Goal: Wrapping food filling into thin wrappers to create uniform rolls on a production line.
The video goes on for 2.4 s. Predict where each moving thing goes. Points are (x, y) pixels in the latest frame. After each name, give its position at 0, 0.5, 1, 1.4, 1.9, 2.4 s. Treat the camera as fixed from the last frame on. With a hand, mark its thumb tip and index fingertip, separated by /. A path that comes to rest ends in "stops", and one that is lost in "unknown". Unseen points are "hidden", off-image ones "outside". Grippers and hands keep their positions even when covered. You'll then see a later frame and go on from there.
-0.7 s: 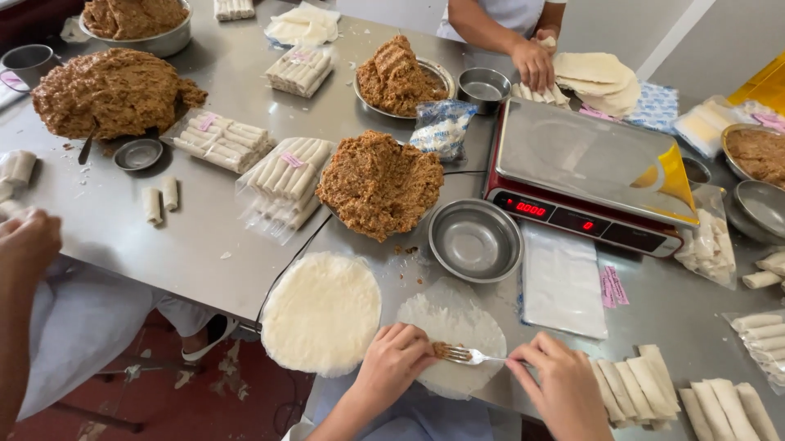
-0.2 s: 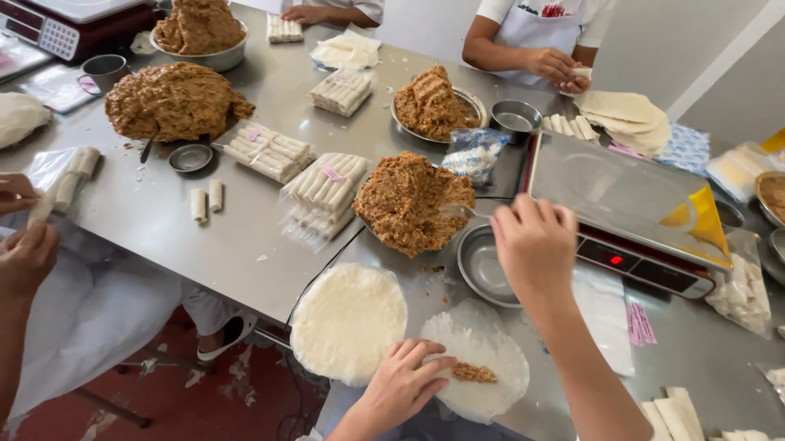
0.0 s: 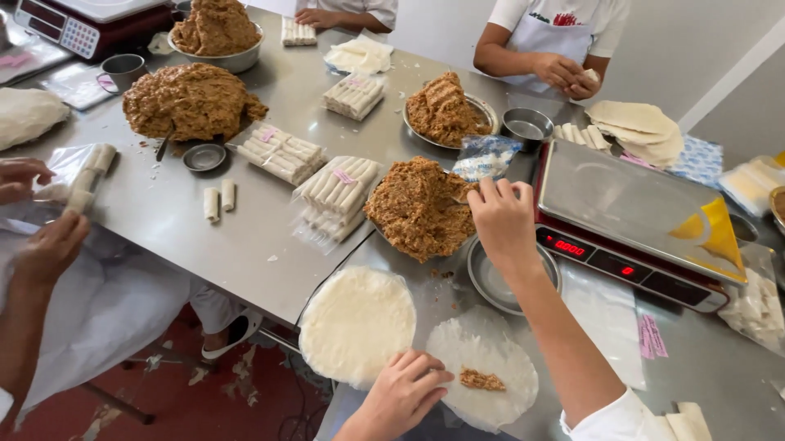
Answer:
metal fork: (465, 200) (461, 223) (512, 363) (511, 394) (488, 322) (465, 254)
left hand: (447, 386)/(451, 381) (449, 392)/(452, 390) (457, 384)/(458, 381) (469, 382)/(474, 374) (462, 386)/(467, 369) (463, 381)/(469, 357)
right hand: (494, 193)/(485, 211) (482, 224)/(487, 227) (541, 371)/(540, 370) (543, 404)/(546, 410) (481, 254)/(477, 251) (484, 433)/(486, 396)

